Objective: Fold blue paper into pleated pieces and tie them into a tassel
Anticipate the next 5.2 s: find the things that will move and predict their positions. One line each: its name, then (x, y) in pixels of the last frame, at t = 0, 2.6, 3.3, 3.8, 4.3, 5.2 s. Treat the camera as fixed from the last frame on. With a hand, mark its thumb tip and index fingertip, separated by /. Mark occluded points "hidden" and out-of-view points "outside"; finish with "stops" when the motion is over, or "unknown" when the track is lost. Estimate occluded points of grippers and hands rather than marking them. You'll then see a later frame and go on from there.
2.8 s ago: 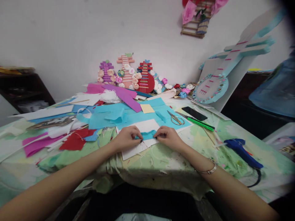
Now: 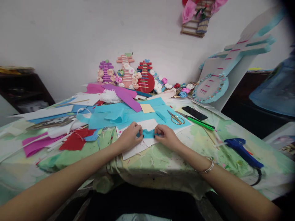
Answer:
light blue pleated paper strip: (148, 134) (150, 137) (149, 133) (149, 127) (147, 125) (147, 122)
left hand: (141, 135)/(142, 135) (150, 129)/(148, 129) (146, 136)/(145, 132) (148, 127)/(150, 122) (147, 124)/(147, 123) (146, 120)/(146, 119)
right hand: (158, 137)/(154, 135) (153, 120)/(146, 112) (149, 125)/(150, 130) (152, 125)/(151, 124) (150, 126)/(151, 124) (153, 124)/(152, 119)

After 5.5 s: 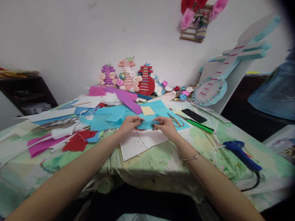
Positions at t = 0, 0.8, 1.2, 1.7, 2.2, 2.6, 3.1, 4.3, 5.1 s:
left hand: (146, 121)/(145, 121) (148, 124)/(145, 123) (144, 125)/(146, 122) (144, 126)/(145, 123) (143, 125)/(144, 124) (148, 125)/(145, 121) (148, 126)/(146, 129) (147, 130)/(146, 133) (147, 131)/(147, 133)
right hand: (152, 126)/(152, 123) (152, 125)/(153, 124) (156, 125)/(155, 122) (156, 126)/(156, 123) (157, 126)/(155, 124) (152, 126)/(152, 126) (153, 125)/(152, 123) (150, 125)/(148, 123) (149, 128)/(147, 125)

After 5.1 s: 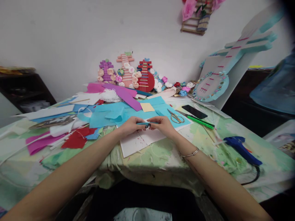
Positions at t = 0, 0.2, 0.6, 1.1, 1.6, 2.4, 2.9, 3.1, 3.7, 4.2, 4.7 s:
light blue pleated paper strip: (145, 124) (145, 125) (149, 123) (146, 123) (145, 124) (151, 129) (151, 133) (151, 134) (151, 133) (149, 133) (152, 124)
right hand: (149, 125)/(147, 122) (148, 125)/(149, 124) (153, 120)/(155, 121) (150, 124)/(151, 125) (149, 128)/(148, 126) (149, 123)/(148, 117) (150, 121)/(151, 121) (151, 121)/(152, 122) (152, 119)/(153, 119) (150, 122)/(151, 117) (156, 116)/(156, 114)

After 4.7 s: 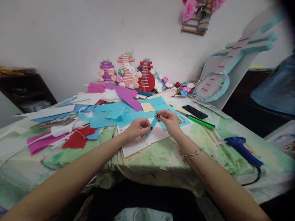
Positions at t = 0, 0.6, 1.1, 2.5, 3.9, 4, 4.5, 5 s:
light blue pleated paper strip: (153, 125) (153, 121) (152, 122) (152, 120) (150, 120) (151, 120) (150, 124) (148, 114)
light blue pleated paper strip: (161, 114) (161, 114) (161, 114) (161, 114) (161, 114) (161, 115) (161, 112) (150, 120)
left hand: (153, 129)/(148, 129) (153, 125)/(148, 125) (154, 127)/(152, 127) (145, 124)/(145, 127) (142, 121)/(142, 122) (142, 122)/(143, 123) (141, 124)/(143, 123) (140, 116)/(140, 116)
right hand: (156, 116)/(157, 114) (153, 120)/(154, 113) (155, 118)/(158, 118) (151, 122)/(150, 115) (169, 113)/(168, 111) (167, 114)/(167, 114) (164, 114)/(163, 115) (157, 122)/(157, 122)

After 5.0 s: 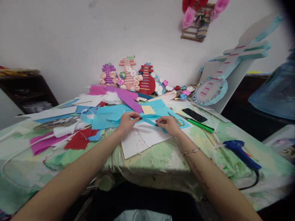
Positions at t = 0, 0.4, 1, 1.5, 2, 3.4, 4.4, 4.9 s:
light blue pleated paper strip: (149, 117) (147, 120) (148, 125) stops
light blue pleated paper strip: (151, 123) (147, 129) stops
left hand: (141, 118)/(141, 118) (141, 121)/(140, 121) (142, 126)/(142, 126) (141, 128)/(141, 129) (145, 131)/(145, 127) (141, 130)/(144, 129) (145, 128)/(144, 126) (144, 129)/(144, 127)

